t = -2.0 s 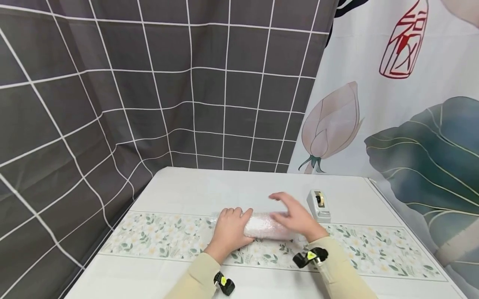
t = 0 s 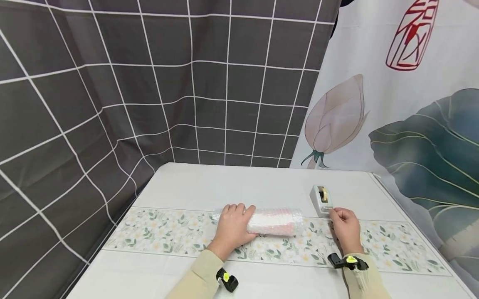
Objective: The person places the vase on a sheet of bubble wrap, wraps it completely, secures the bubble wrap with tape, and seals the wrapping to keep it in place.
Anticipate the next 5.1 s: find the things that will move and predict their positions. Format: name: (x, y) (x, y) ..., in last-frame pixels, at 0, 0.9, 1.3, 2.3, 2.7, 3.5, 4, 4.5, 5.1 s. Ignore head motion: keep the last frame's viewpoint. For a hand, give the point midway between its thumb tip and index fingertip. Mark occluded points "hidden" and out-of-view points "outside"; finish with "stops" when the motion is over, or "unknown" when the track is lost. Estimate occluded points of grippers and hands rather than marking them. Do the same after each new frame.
right hand: (338, 217) (337, 225) (338, 227) (307, 222) (287, 234) (270, 242) stops

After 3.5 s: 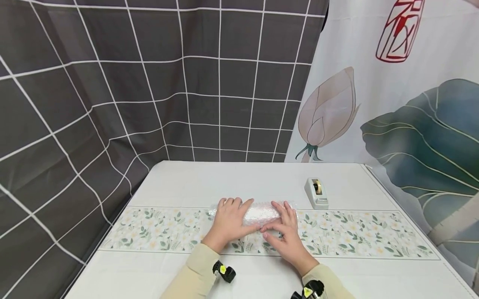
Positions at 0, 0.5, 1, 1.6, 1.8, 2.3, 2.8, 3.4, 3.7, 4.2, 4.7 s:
right hand: (266, 236) (265, 236) (264, 236) (264, 236) (264, 235) (264, 235) (264, 234) (264, 234) (265, 234) (271, 234) (267, 217)

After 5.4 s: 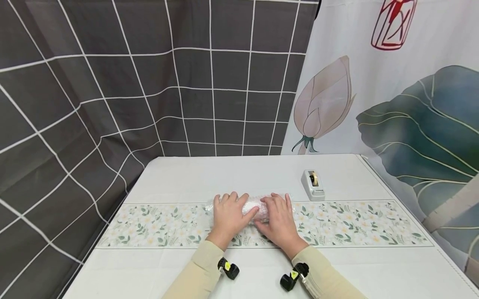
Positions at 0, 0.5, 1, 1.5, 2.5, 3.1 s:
bubble-wrapped pink vase: (251, 208) (251, 209) (251, 208) (248, 204) (254, 189) (252, 178)
left hand: (255, 202) (250, 198) (250, 198) (246, 195) (250, 187) (248, 173)
right hand: (262, 213) (274, 208) (266, 217) (266, 210) (268, 182) (265, 171)

